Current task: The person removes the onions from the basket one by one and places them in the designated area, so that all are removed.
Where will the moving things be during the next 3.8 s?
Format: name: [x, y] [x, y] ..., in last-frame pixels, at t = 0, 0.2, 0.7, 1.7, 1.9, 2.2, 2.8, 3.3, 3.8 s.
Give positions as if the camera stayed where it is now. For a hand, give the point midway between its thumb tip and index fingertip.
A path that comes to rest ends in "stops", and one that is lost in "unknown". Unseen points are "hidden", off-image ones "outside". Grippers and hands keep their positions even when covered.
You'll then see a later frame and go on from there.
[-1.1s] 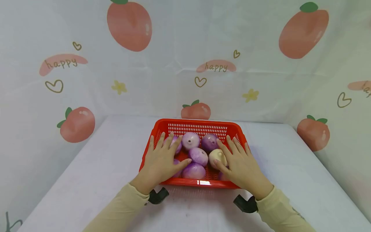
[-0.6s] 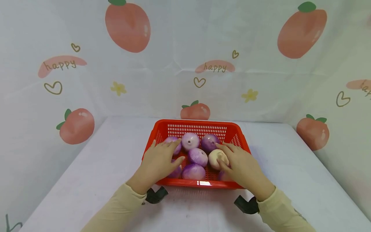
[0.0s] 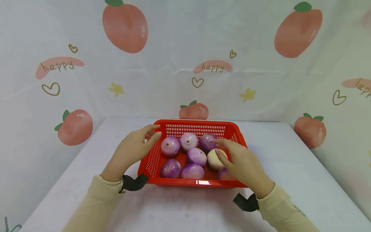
purple onion: [192, 172] [192, 172] [192, 172] [192, 172] [192, 172] [192, 172] [191, 172] [197, 166] [220, 140]
left hand: [158, 132] [149, 125] [141, 129] [147, 137] stops
right hand: [214, 148] [211, 145] [201, 150] [192, 168] [192, 169] [190, 169] [189, 172] [194, 164] [219, 139]

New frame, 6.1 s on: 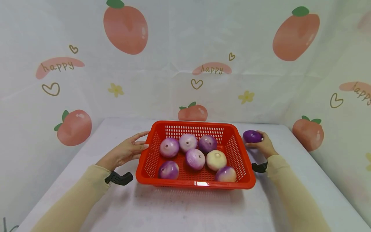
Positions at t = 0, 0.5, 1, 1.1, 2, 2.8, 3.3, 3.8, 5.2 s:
cream and purple onion: [226, 175] [226, 175] [226, 175] [226, 175] [226, 175] [226, 175] [226, 175] [225, 174] [236, 137]
right hand: [252, 138] [253, 138] [252, 137] [252, 137] [253, 137] [244, 123] [217, 159] [217, 174] [235, 136]

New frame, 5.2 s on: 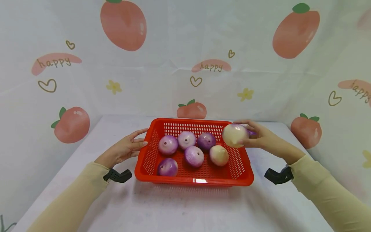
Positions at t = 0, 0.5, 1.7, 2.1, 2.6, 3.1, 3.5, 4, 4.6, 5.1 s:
cream and purple onion: [235, 135] [256, 121] [270, 126] [272, 131] [269, 135] stops
right hand: [234, 134] [258, 121] [273, 124] [273, 130] [273, 135] [271, 135] [271, 135] [271, 135] [270, 135] [273, 131]

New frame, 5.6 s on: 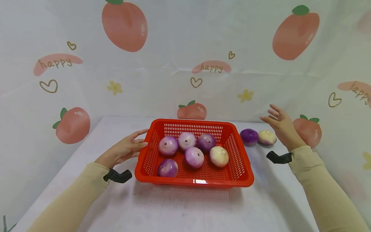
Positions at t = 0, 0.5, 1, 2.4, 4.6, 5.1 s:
purple onion: [194, 157] [194, 157] [194, 157] [206, 124] [291, 137] [288, 141]
right hand: [266, 110] [218, 117] [191, 144] [202, 123] [295, 139] [293, 142]

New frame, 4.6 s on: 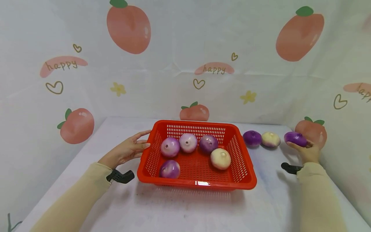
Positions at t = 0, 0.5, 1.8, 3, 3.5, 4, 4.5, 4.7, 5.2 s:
cream-topped onion: [220, 159] [220, 159] [220, 159] [220, 159] [220, 159] [220, 159] [213, 161] [212, 162] [214, 151]

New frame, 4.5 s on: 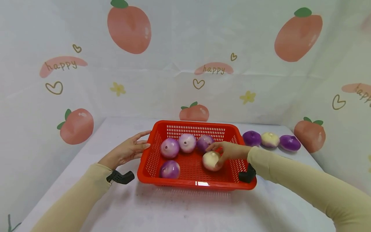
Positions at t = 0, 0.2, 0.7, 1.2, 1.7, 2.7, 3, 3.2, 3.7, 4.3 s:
cream-topped onion: [213, 161] [212, 163] [214, 151] [243, 119] [267, 125] [257, 153] stops
right hand: [209, 160] [208, 164] [210, 152] [242, 118] [269, 125] [259, 152] stops

